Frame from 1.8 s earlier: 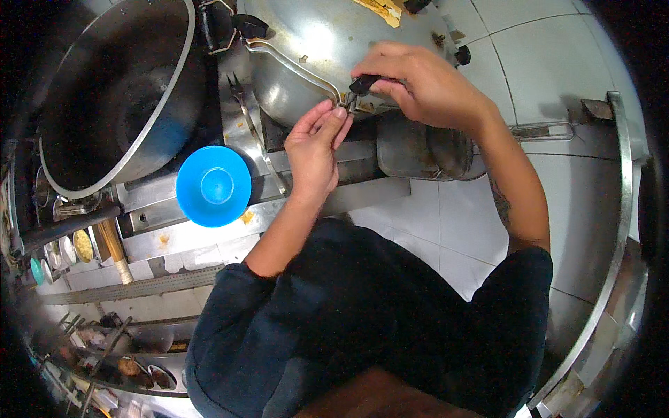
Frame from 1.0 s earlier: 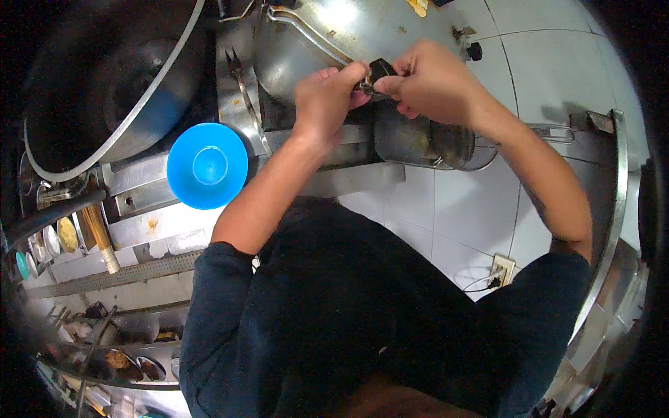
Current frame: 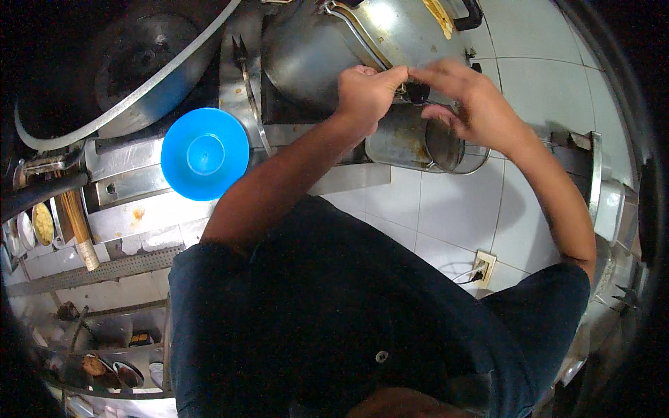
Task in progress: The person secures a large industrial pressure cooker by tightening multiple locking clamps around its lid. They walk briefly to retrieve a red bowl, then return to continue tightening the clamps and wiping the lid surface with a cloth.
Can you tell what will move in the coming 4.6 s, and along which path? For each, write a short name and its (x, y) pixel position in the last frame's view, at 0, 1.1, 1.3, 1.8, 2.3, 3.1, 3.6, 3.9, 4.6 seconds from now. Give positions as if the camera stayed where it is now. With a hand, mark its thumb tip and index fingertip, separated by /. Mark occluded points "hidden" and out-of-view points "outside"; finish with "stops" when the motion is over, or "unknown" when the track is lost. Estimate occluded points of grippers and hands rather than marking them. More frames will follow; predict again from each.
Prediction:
black clamp knob: (416, 91) (406, 94) (411, 91) (395, 93) (417, 94) (399, 167) (379, 183) (370, 173) hidden
metal swing bolt: (401, 92) (389, 98) (384, 91) (365, 85) (356, 73) (404, 90) stops
left hand: (403, 73)/(387, 82) (395, 81)/(382, 91) (387, 75)/(380, 85) (376, 70)/(375, 82) (358, 65)/(361, 85) (500, 100)/(503, 96) (392, 184)/(394, 173) (376, 164)/(368, 161) (374, 146)/(373, 145)
right hand: (418, 101)/(424, 75) (415, 116)/(420, 84) (415, 107)/(416, 79) (391, 105)/(401, 79) (418, 85)/(422, 75) (393, 165)/(393, 156) (365, 184)/(368, 168) (364, 179)/(370, 161) (404, 165)/(408, 144)

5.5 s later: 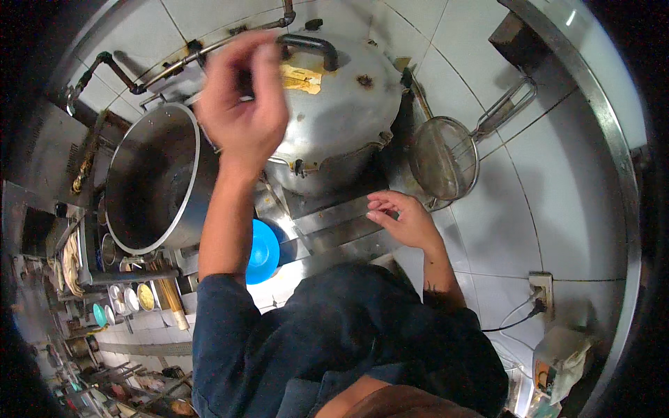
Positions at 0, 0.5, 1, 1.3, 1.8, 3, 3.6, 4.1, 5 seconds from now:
left hand: (271, 56)/(271, 45) (347, 128)/(357, 117) (355, 142)/(360, 127) (359, 147)/(365, 135) (365, 159)/(371, 141) (362, 160)/(371, 136) (360, 155)/(369, 133) (373, 150)/(376, 144) (383, 162)/(385, 151)
right hand: (373, 216)/(372, 197) (383, 195)/(381, 178) (323, 19)/(334, 29) (306, 24)/(326, 30) (311, 27)/(323, 31) (324, 25)/(330, 23) (313, 23)/(321, 17) (260, 43)/(268, 41) (262, 43)/(273, 42)

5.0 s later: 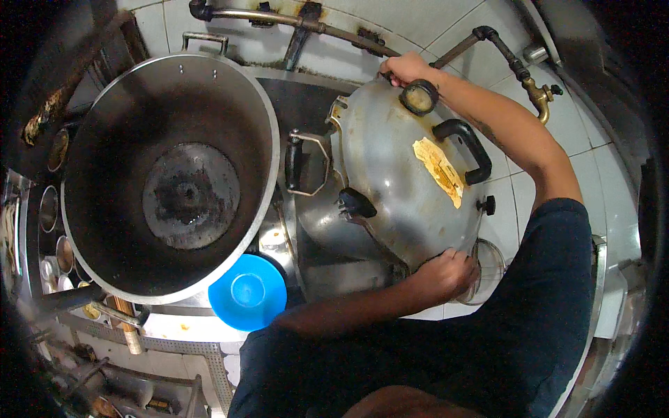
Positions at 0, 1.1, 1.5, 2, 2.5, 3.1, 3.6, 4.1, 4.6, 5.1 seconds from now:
black clamp knob: (358, 203) (358, 203) (358, 203) (358, 203) (358, 203) (358, 203) (358, 203) (358, 203) (359, 195) (348, 193)
right hand: (380, 67)/(392, 76) (397, 77)/(392, 62) (401, 72)/(390, 61) (380, 70)/(393, 74) (404, 70)/(392, 61) (391, 68)/(400, 65) (396, 77)/(402, 64) (407, 175)/(408, 158) (367, 208)/(362, 191) (341, 199)/(382, 192)

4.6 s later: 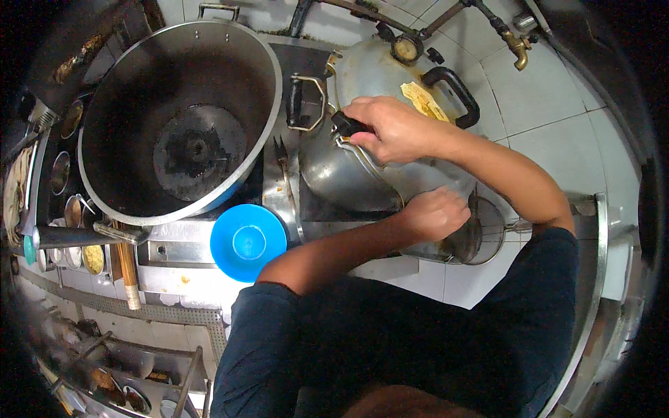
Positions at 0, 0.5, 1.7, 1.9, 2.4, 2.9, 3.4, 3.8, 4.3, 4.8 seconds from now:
black clamp knob: hidden hidden hidden hidden (396, 157) (472, 198) (467, 232) (462, 232) (411, 182) (409, 191)
metal swing bolt: hidden hidden hidden hidden hidden (400, 202) (396, 197) (379, 187) (396, 192) (396, 197)
left hand: (455, 223)/(457, 215) (456, 222)/(457, 215) (449, 231)/(459, 222) (454, 232)/(464, 217) (374, 134)/(409, 118) (380, 197)/(374, 193) (394, 205)/(382, 212) (369, 192)/(366, 189) (382, 186)/(387, 194) (389, 186)/(388, 193)
right hand: (359, 140)/(354, 125) (333, 129)/(373, 128) (397, 254)/(386, 240) (394, 254)/(382, 242) (418, 201)/(423, 174) (467, 206)/(470, 192) (464, 237)/(465, 226) (460, 238)/(458, 226) (421, 185)/(410, 175) (422, 190)/(405, 185)

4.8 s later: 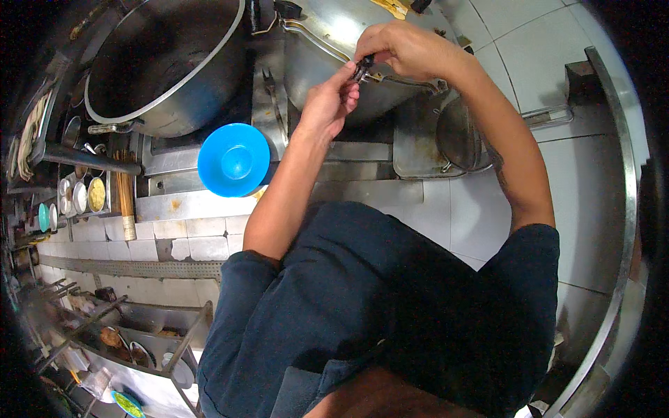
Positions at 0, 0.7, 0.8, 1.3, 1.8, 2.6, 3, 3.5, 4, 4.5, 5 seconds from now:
black clamp knob: (366, 63) (371, 57) (371, 58) (366, 67) (375, 67) (467, 64) (449, 78) (447, 84) (443, 83) (439, 81) (441, 92)
metal swing bolt: (440, 86) (440, 86) (440, 86) (440, 86) (440, 86) (440, 86) (435, 87) (432, 87) (426, 94) stops
left hand: (350, 66)/(353, 76) (353, 64)/(355, 73) (354, 64)/(354, 73) (355, 61)/(354, 74) (358, 62)/(355, 74) (358, 85)/(407, 102) (426, 82)/(429, 96) stops
right hand: (381, 60)/(361, 57) (357, 70)/(367, 68) (361, 70)/(362, 65) (358, 58)/(383, 66) (369, 52)/(391, 54) (469, 68)/(463, 57) (458, 85)/(446, 74) (455, 86)/(440, 77) (459, 89)/(440, 82) (446, 89)/(450, 86) (452, 94)/(444, 85)

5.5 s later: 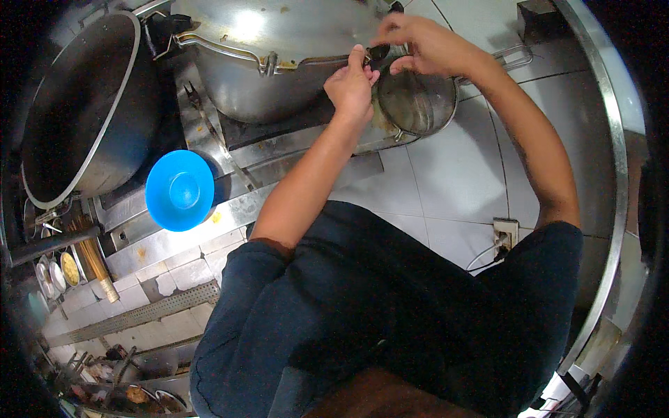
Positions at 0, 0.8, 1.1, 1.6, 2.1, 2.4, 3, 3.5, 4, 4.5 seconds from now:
black clamp knob: (378, 51) (379, 45) (383, 51) (382, 61) hidden hidden hidden hidden (344, 118) (368, 85)
metal swing bolt: (368, 59) (376, 57) hidden hidden hidden hidden (364, 66) (364, 66) (351, 70) (363, 70)
left hand: (355, 48)/(364, 64) (366, 50)/(372, 62) (368, 51)/(374, 61) (368, 57)/(380, 70) (373, 75)/(370, 77) (337, 101)/(339, 96) (281, 191)/(280, 190) (319, 124)/(319, 114) (345, 74)/(349, 78) (351, 72)/(354, 78)
right hand: (383, 53)/(377, 38) (379, 49)/(398, 59) (377, 36)/(403, 56) (381, 63)/(397, 52) (371, 120)/(375, 111) (355, 133)/(358, 136) (314, 150)/(320, 153) (310, 152)/(316, 154) (339, 122)/(343, 111) (362, 90)/(375, 77)

